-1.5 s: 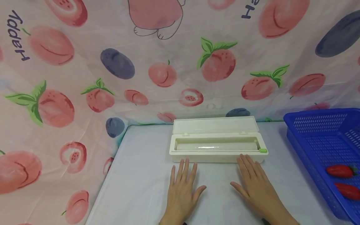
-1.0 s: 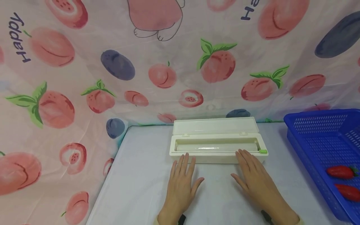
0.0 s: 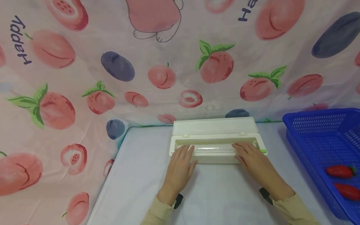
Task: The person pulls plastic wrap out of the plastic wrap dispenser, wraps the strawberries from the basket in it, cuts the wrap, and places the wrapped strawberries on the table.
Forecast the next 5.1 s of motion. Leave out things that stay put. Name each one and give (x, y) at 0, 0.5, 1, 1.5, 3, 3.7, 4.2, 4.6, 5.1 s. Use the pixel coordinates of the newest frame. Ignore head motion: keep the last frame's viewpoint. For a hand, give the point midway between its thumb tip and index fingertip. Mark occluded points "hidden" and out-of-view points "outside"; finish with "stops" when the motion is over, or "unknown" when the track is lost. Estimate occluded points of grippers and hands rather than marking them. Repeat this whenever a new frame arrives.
left hand: (196, 153) (196, 150) (197, 150) (194, 150) (192, 146) (186, 145) (185, 142) (183, 139) (181, 136)
right hand: (233, 149) (234, 148) (234, 149) (235, 150) (238, 147) (240, 145) (243, 140) (244, 138) (247, 135)

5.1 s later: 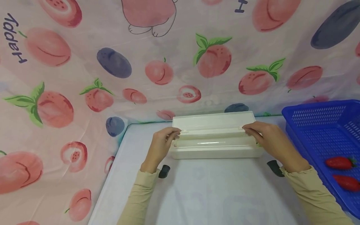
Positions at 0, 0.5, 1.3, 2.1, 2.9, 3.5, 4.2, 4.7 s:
clear plastic wrap sheet: (212, 135) (212, 134) (213, 132) (213, 131) (214, 134) (215, 146) (216, 161) (217, 170)
left hand: (180, 132) (178, 131) (175, 129) (171, 127) (168, 132) (169, 149) (174, 173) (180, 182)
right hand: (245, 130) (247, 128) (252, 126) (255, 121) (261, 126) (260, 146) (258, 170) (253, 183)

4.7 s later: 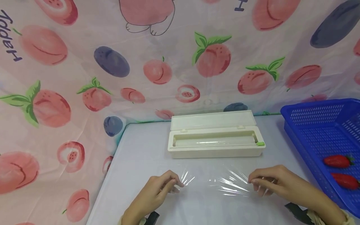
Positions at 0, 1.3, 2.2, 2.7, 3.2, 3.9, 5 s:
clear plastic wrap sheet: (216, 170) (217, 178) (217, 181) stops
left hand: (179, 182) (187, 201) (188, 205) (187, 197) (188, 199) stops
right hand: (252, 182) (252, 203) (250, 205) (251, 207) (251, 207) (258, 201) (292, 168)

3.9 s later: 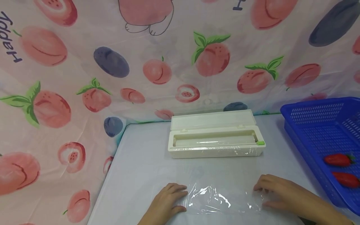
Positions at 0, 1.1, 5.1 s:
right hand: (258, 200) (293, 167) unknown

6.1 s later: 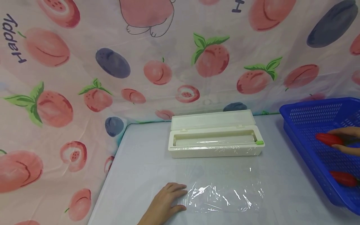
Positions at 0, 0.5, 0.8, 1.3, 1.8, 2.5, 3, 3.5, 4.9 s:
red strawberry with green stem: hidden (312, 139) (301, 141) (282, 146) (266, 153) (249, 160) (239, 166) (229, 172) (217, 189)

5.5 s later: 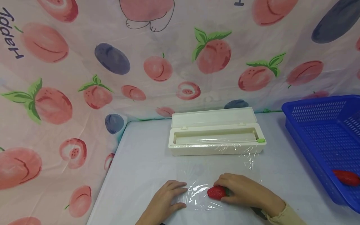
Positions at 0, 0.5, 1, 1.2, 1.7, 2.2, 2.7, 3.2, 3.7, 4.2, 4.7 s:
right hand: (218, 194) (218, 194) (219, 194) (221, 194) (233, 192) (246, 196) (253, 202) (258, 204) (258, 204) (258, 203) (256, 202)

